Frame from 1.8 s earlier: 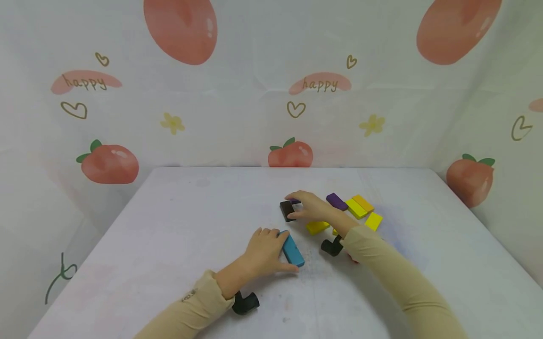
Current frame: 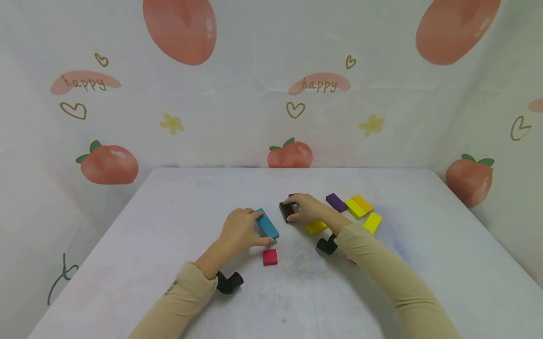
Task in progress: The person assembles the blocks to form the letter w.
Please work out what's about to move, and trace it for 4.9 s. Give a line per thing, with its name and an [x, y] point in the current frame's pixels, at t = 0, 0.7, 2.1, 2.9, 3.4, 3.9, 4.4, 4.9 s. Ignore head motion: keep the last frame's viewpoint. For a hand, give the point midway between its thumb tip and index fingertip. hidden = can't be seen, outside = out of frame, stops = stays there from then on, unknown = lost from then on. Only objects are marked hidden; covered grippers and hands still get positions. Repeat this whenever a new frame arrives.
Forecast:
long blue block: [266, 224] [248, 224] stops
dark brown block: [287, 212] [287, 212] [286, 212] [274, 206] [259, 200] [245, 199] [241, 201] [239, 202]
left hand: [265, 229] [246, 227] [241, 233] stops
right hand: [283, 212] [283, 213] [284, 213] [270, 208] [255, 201] [240, 201] [235, 203] [234, 205]

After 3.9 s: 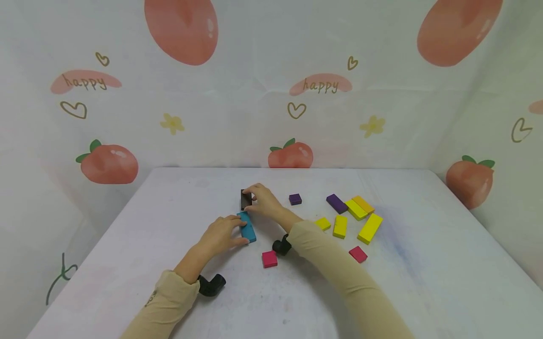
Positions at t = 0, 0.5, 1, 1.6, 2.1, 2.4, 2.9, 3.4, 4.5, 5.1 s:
right hand: [241, 201] [236, 203] [235, 205] [235, 207] [236, 208] [243, 206] [259, 219] [267, 234] [267, 261] [268, 261]

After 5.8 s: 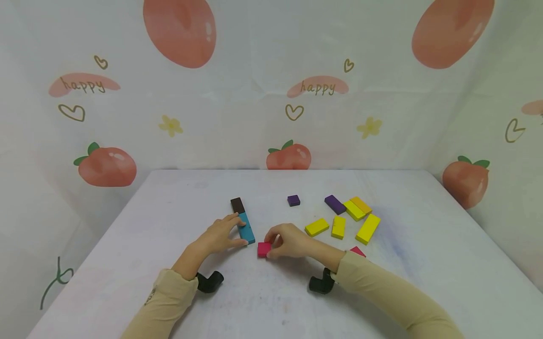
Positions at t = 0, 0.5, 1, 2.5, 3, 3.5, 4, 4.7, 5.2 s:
yellow rectangular block: [316, 227] [316, 227] [316, 227] [316, 227] [316, 227] [315, 226] [311, 224] [298, 224] [293, 225]
right hand: [262, 251] [260, 250] [259, 249] [304, 225] [313, 225] [311, 226] [306, 224] [291, 224] [286, 225]

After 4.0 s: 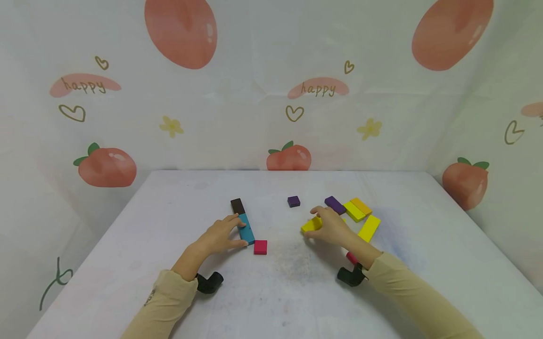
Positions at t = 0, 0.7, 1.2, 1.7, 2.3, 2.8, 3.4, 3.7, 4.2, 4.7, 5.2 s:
yellow rectangular block: [311, 225] [298, 225] [293, 226] [286, 228] [280, 231] stops
right hand: [306, 225] [291, 225] [286, 226] [280, 229] [273, 232] [270, 234] [269, 234] [269, 234] [269, 234] [273, 231] [302, 222]

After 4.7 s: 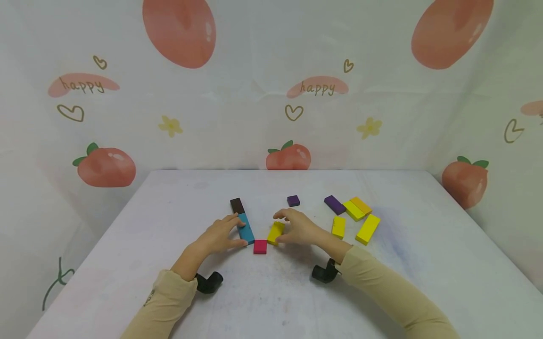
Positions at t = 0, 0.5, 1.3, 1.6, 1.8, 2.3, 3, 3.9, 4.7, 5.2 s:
yellow rectangular block: [339, 228] [338, 228] [338, 227] [338, 227] [338, 227] [335, 225] [320, 220] [301, 216] [287, 214] [284, 214]
right hand: [272, 231] [301, 221] [333, 228] [335, 230] [335, 230] [332, 226] [316, 221] [296, 217] [283, 214] [280, 214]

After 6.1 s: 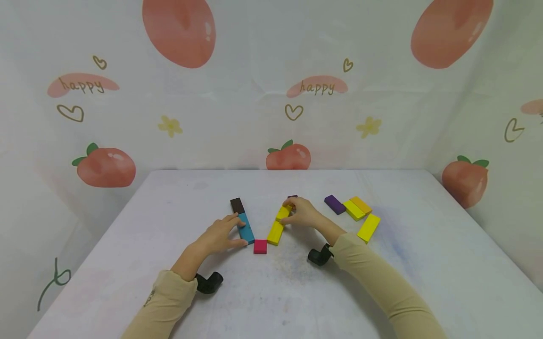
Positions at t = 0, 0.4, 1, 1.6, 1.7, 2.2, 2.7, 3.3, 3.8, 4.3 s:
right hand: [279, 215] [281, 214] [281, 214] [281, 215] [281, 214] [290, 205] [293, 200] stops

